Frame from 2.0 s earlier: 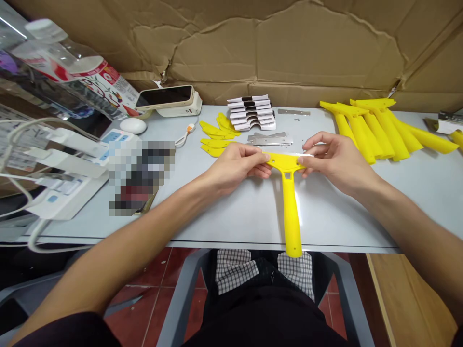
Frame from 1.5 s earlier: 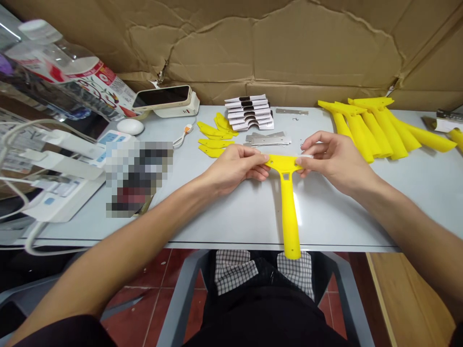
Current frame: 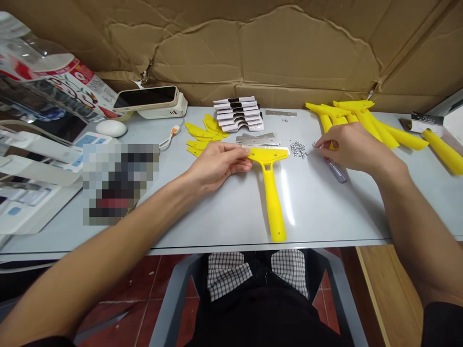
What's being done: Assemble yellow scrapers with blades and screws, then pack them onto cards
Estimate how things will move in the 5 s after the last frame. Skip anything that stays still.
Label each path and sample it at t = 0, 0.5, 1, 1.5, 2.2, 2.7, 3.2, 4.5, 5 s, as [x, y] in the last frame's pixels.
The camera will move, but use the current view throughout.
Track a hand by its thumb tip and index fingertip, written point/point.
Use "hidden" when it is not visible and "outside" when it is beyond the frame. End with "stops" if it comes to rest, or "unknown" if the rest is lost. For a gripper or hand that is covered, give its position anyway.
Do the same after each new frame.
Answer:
yellow scraper with blade: [271, 185] [272, 185] [273, 187] [274, 189] [282, 199] [283, 200] [282, 199] [281, 196] [278, 187]
small metal screw post: hidden hidden hidden [302, 154] [275, 163] [268, 167] [266, 166] [265, 166] [261, 155]
left hand: [251, 151]/[252, 155] [251, 151]/[253, 155] [253, 153]/[254, 157] [255, 154]/[256, 157] [275, 165]/[268, 174] [278, 165]/[271, 173] [276, 163]/[271, 172] [273, 162]/[266, 173] [262, 150]/[261, 161]
right hand: [323, 151]/[315, 152] [311, 152]/[303, 155] [307, 152]/[304, 157] [309, 153]/[307, 158] [279, 164]/[274, 168] [273, 166]/[269, 171] [286, 169]/[264, 172] [286, 166]/[272, 167] [276, 157]/[282, 155]

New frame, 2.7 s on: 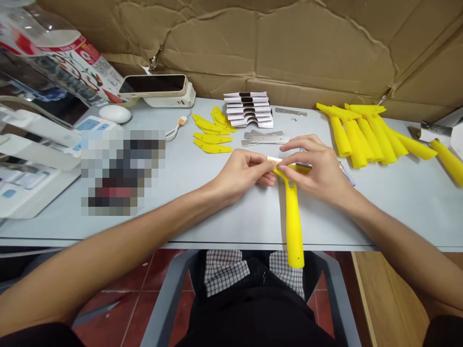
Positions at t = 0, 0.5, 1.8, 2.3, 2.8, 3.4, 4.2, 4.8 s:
yellow scraper with blade: [292, 200] [291, 200] [289, 197] [288, 187] [287, 185] [276, 170] [275, 168] [260, 176]
small metal screw post: [277, 166] [275, 165] [275, 164] [272, 153] [273, 151] hidden hidden hidden
left hand: [289, 164]/[280, 172] [288, 163]/[280, 172] [284, 161]/[276, 172] [273, 148]/[272, 159] [272, 146]/[269, 148] [281, 174]/[289, 144] [284, 165]/[287, 149] [282, 170]/[270, 166]
right hand: [283, 166]/[278, 171] [296, 169]/[274, 170] [296, 167]/[282, 166] [288, 156]/[293, 155] [292, 157]/[294, 148] [297, 153]/[303, 145] [297, 148]/[303, 145] [323, 127]/[329, 130]

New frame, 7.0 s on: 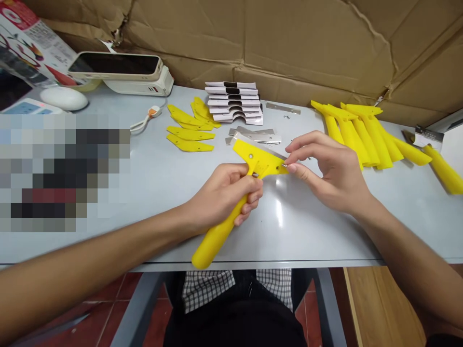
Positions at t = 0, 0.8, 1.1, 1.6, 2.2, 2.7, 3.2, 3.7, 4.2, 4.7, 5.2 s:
yellow scraper with blade: [241, 196] [241, 196] [242, 198] [243, 197] [240, 192] [232, 181] [231, 179] [234, 185] [236, 185] stops
clear-handled screwdriver with red collar: [333, 172] [333, 172] [333, 172] [333, 172] [333, 172] [333, 172] [329, 168] [309, 154] [308, 154] [307, 157] [312, 157]
small metal screw: [285, 165] [280, 168] [280, 171] [277, 167] [274, 162] [265, 148] [264, 147] [265, 155] [267, 154] stops
left hand: [269, 189]/[251, 198] [266, 191]/[254, 198] [266, 193]/[255, 198] [268, 193]/[257, 197] [264, 180]/[248, 191] [257, 171]/[239, 176] [258, 170]/[240, 173] [257, 174]/[244, 183] [256, 173]/[246, 186] stops
right hand: [286, 168]/[285, 170] [282, 172]/[280, 175] [281, 173]/[282, 176] [271, 174]/[283, 159] [275, 159]/[284, 156] [320, 177]/[330, 166] [324, 170]/[329, 168] [308, 160]/[298, 156] stops

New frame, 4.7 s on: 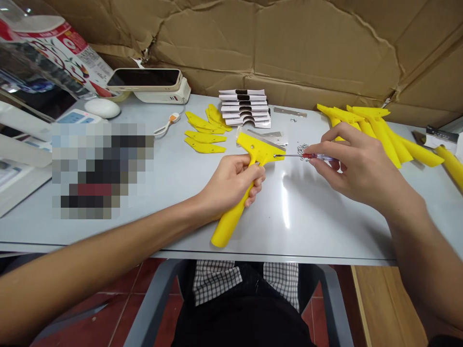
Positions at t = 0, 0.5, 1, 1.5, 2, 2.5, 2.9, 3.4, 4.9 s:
clear-handled screwdriver with red collar: [313, 157] [317, 157] [323, 156] [322, 154] [322, 155] [319, 158] stops

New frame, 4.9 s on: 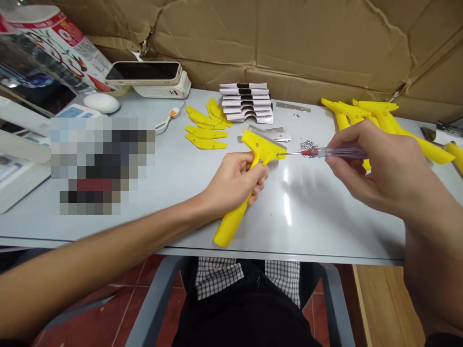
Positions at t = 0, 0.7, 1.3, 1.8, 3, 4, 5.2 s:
yellow scraper with blade: [248, 181] [249, 181] [248, 182] [249, 181] [248, 182] [250, 182] [258, 169]
clear-handled screwdriver with red collar: [323, 152] [324, 153] [325, 156] [325, 152] [322, 156] [319, 167] [335, 167]
left hand: [269, 174]/[261, 182] [269, 173]/[261, 180] [269, 174]/[261, 181] [267, 173]/[261, 180] [269, 173]/[261, 182] [273, 171]/[263, 181] [270, 153]/[262, 133]
right hand: [331, 162]/[332, 152] [328, 156]/[332, 154] [325, 158]/[332, 158] [330, 160]/[331, 152] [326, 158]/[320, 154] [320, 170]/[301, 155] [338, 170]/[325, 168]

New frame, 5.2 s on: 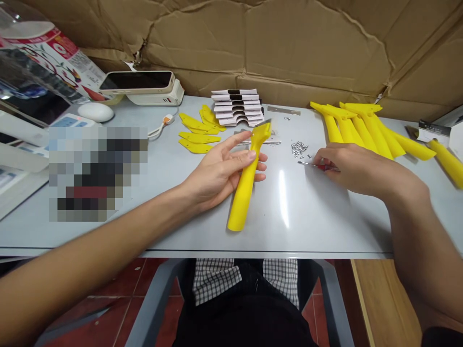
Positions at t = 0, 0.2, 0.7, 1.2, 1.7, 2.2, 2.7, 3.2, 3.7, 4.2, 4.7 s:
yellow scraper with blade: [250, 171] [246, 173] [246, 176] [248, 175] [249, 175] [248, 176] [252, 181] [255, 183] [257, 182] [258, 183] [256, 178]
clear-handled screwdriver with red collar: [324, 167] [324, 167] [340, 170] [340, 170] [340, 170] [340, 170] [340, 170] [340, 170] [340, 170] [340, 170] hidden
small metal screw post: hidden hidden hidden hidden hidden [292, 160] [280, 159] [279, 153] [277, 156] stops
left hand: [259, 155]/[253, 137] [264, 163]/[239, 129] [273, 171]/[255, 155] [270, 169]/[255, 155] [269, 169]/[254, 155] [269, 169]/[255, 155] [274, 174]/[258, 160] [277, 175]/[258, 159] [277, 175]/[259, 160] [277, 175]/[260, 161] [278, 173]/[263, 155]
right hand: [327, 169]/[316, 168] [327, 169]/[315, 165] [310, 152]/[303, 155] [300, 156]/[299, 159] [296, 159]/[294, 163] [297, 160]/[295, 165] [273, 161]/[281, 162] [276, 152]/[282, 161] [273, 159]/[278, 161] [274, 160]/[281, 165] [280, 161]/[289, 148]

